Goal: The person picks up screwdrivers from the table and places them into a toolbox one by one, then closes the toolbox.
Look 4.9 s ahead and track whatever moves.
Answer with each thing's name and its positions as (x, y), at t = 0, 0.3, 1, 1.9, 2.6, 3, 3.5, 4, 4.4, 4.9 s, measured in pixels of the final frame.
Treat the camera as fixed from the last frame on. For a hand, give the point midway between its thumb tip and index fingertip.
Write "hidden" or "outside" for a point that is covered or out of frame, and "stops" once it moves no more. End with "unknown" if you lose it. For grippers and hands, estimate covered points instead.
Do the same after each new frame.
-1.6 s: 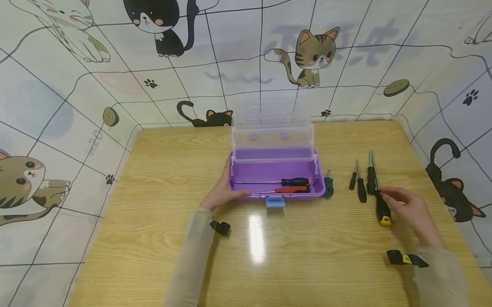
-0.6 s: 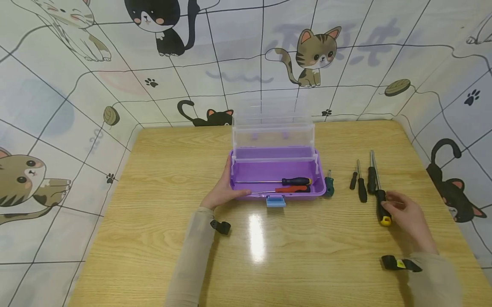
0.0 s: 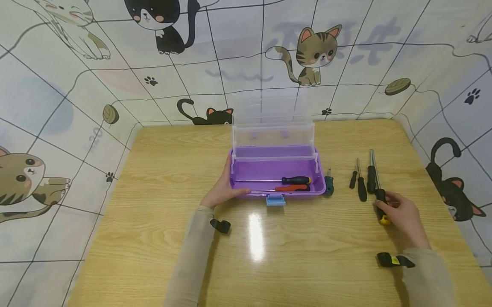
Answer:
large screwdriver with black and yellow handle: (380, 191) (382, 188) (388, 184) (389, 173) (373, 171) (362, 171) (357, 170) (348, 169) (342, 169) (334, 169)
right hand: (385, 198) (390, 196) (398, 192) (399, 181) (385, 179) (377, 179) (372, 178) (362, 176) (357, 176) (348, 176)

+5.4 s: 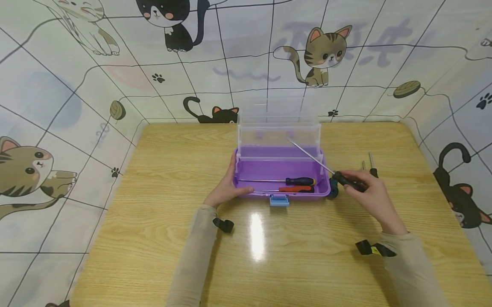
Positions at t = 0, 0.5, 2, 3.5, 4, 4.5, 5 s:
large screwdriver with black and yellow handle: (331, 171) (321, 176) (292, 180) (282, 172) (282, 165) stops
right hand: (346, 179) (339, 181) (312, 184) (301, 170) (325, 167) (338, 169) (352, 173)

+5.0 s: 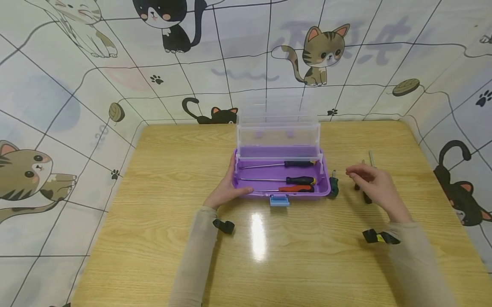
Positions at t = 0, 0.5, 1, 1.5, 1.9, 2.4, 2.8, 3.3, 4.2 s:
right hand: (352, 172) (373, 177) (386, 178) (385, 177) (379, 175) (378, 175) (380, 176) (384, 174) (382, 169)

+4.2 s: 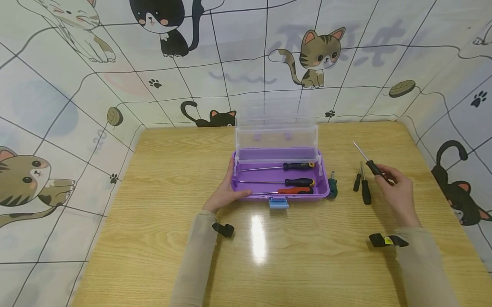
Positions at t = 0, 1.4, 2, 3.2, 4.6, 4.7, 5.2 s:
medium black-handled screwdriver: (372, 165) (356, 160) (344, 156) (322, 150) (298, 149) (296, 148) (285, 147)
right hand: (380, 169) (364, 163) (354, 159) (334, 153) (309, 150) (307, 150) (295, 148)

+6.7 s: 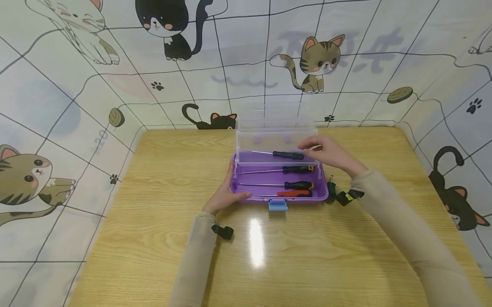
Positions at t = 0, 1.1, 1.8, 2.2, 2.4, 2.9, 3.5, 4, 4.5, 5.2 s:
right hand: (305, 150) (325, 156) (340, 160) (348, 162) (352, 165) (361, 169) (366, 175) (372, 181) (370, 186) (364, 188)

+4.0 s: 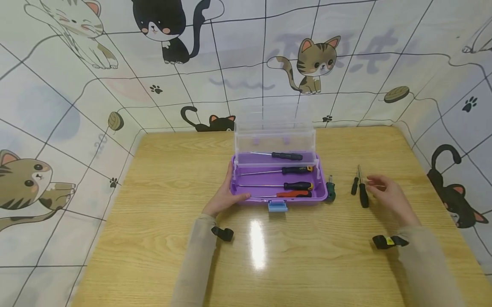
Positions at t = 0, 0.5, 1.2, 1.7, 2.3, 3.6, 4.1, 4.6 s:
small black-handled screwdriver: (362, 186) (362, 186) (362, 186) (361, 185) (361, 183) (362, 174) (356, 170) (349, 169)
right hand: (370, 180) (369, 186) (362, 187) (366, 189) (367, 187) (368, 178) (362, 173) (355, 171)

